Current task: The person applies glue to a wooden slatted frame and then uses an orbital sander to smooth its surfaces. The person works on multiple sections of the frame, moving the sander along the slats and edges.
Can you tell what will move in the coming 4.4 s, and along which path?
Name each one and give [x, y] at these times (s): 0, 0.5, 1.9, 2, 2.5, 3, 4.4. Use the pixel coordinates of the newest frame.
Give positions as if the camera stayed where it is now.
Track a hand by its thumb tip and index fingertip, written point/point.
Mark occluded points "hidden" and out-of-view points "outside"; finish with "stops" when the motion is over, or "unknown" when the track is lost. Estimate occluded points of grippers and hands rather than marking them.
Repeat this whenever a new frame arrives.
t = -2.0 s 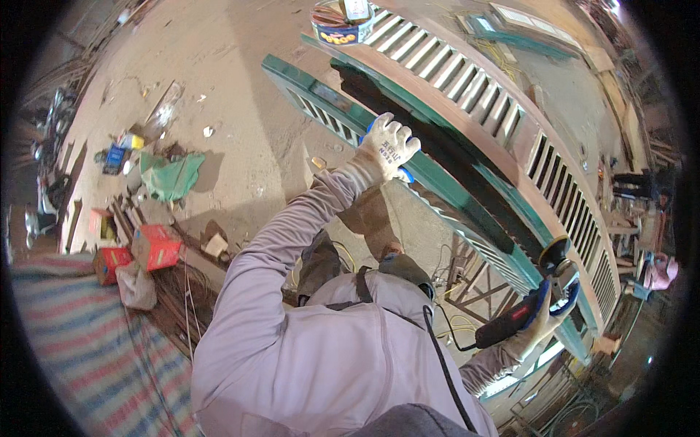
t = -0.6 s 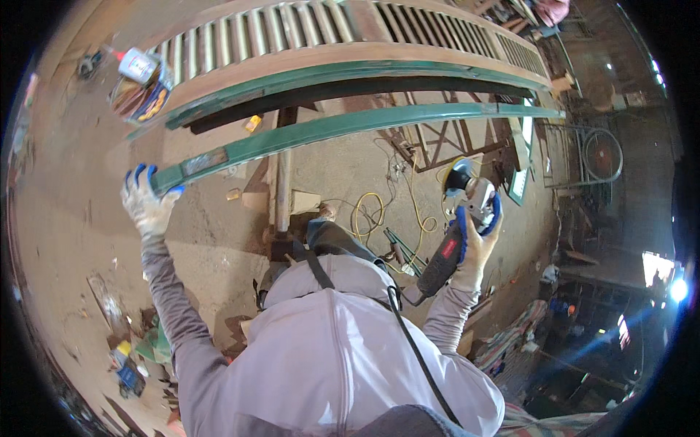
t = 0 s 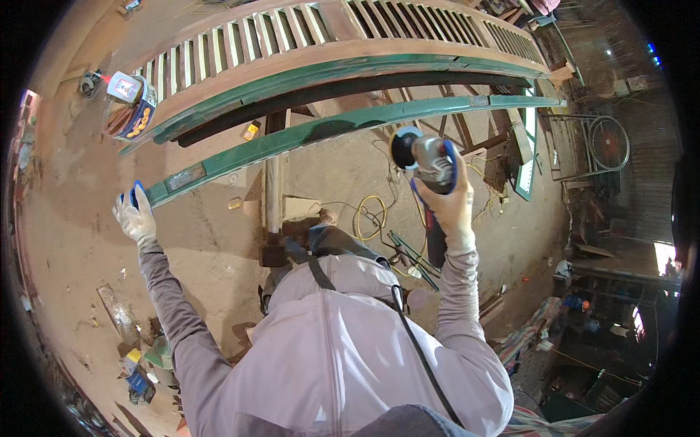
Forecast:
handheld disc sander: [432, 175] [394, 146] [442, 144] [437, 145] [428, 143] [415, 141] [426, 140]
right hand: [417, 180]/[446, 145] [383, 169]/[408, 121] [426, 153]/[452, 123] [424, 157]/[450, 127] [415, 159]/[441, 124] [405, 160]/[431, 122] [409, 154]/[438, 118]

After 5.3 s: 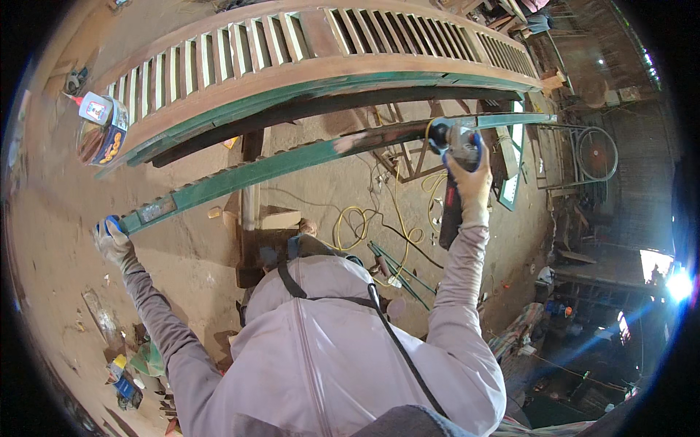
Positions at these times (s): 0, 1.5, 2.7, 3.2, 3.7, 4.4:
handheld disc sander: [459, 153] [424, 144] [466, 146] [378, 153] [432, 151] [331, 263]
green slatted shutter frame: [345, 144] [343, 147] [350, 142] [327, 142] [343, 138] [254, 170]
left hand: [111, 220]/[113, 219] [110, 223]/[112, 222] [111, 220]/[109, 219] [109, 215]/[108, 214] [107, 212]/[101, 212] [146, 223]/[119, 204]
right hand: [443, 157]/[471, 136] [409, 153]/[437, 121] [452, 145]/[478, 127] [369, 176]/[401, 134] [416, 160]/[449, 134] [317, 255]/[360, 223]

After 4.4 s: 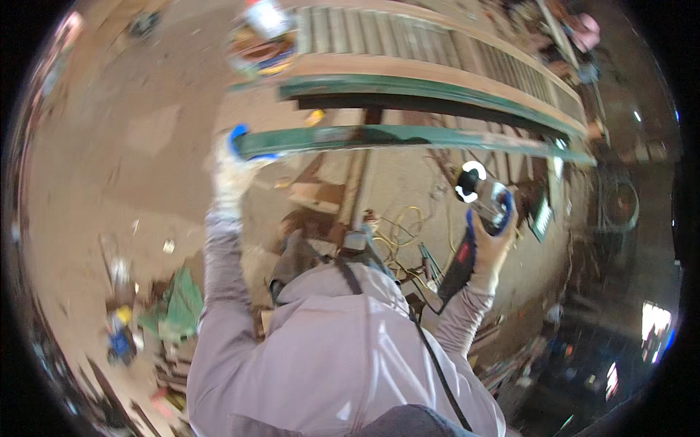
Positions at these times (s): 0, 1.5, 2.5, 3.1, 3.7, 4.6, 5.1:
handheld disc sander: [478, 221] [250, 145] [282, 166] [266, 169] [268, 182] [301, 182] [446, 286]
green slatted shutter frame: [421, 137] [372, 113] [371, 127] [372, 130] [377, 139] [387, 134] [403, 137]
left hand: [274, 158]/[245, 129] [275, 141]/[258, 124] [278, 146]/[261, 129] [277, 150]/[257, 134] [281, 158]/[260, 140] [280, 161]/[257, 138] [268, 163]/[245, 130]
right hand: [471, 212]/[502, 193] [248, 173]/[265, 117] [269, 190]/[297, 136] [257, 195]/[282, 139] [261, 207]/[286, 155] [290, 202]/[321, 156] [447, 272]/[486, 265]

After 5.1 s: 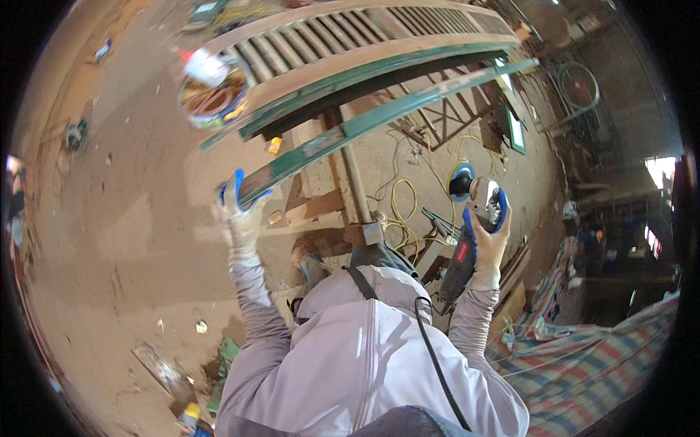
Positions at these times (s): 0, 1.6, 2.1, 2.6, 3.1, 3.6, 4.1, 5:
handheld disc sander: [474, 224] [543, 193] [548, 181] [544, 133] [541, 110] [548, 103] [547, 96] [532, 85]
green slatted shutter frame: [377, 117] [412, 97] [423, 90] [462, 81] [489, 66] [485, 71] [487, 77] [491, 82]
left hand: [268, 196]/[234, 175] [314, 144]/[292, 123] [357, 120]/[332, 102] [422, 109]/[393, 89] [460, 89]/[441, 71] [481, 80]/[472, 63] [485, 86]/[477, 74] [487, 91]/[482, 78]
right hand: [469, 212]/[496, 190] [551, 180]/[558, 182] [556, 170]/[562, 175] [555, 125]/[559, 132] [549, 100]/[553, 106] [548, 98]/[553, 96] [545, 91]/[549, 84] [533, 94]/[532, 77]

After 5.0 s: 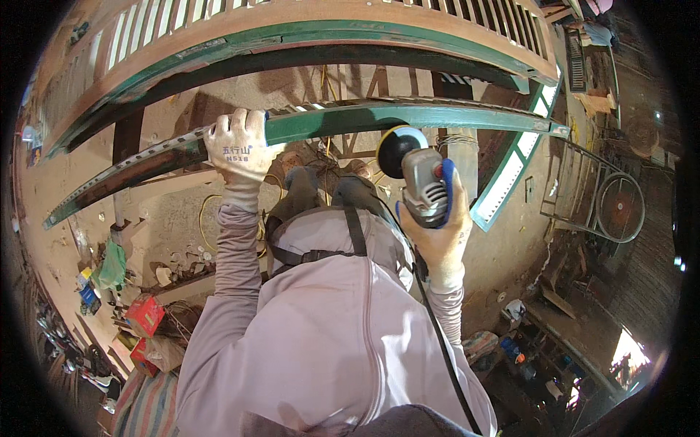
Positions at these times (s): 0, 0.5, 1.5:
handheld disc sander: [422, 184] [385, 169] [427, 161]
left hand: [280, 141]/[259, 115] [259, 126]/[256, 113] [265, 131]/[260, 113]
right hand: [406, 205]/[450, 162] [374, 194]/[418, 145] [407, 181]/[450, 139]

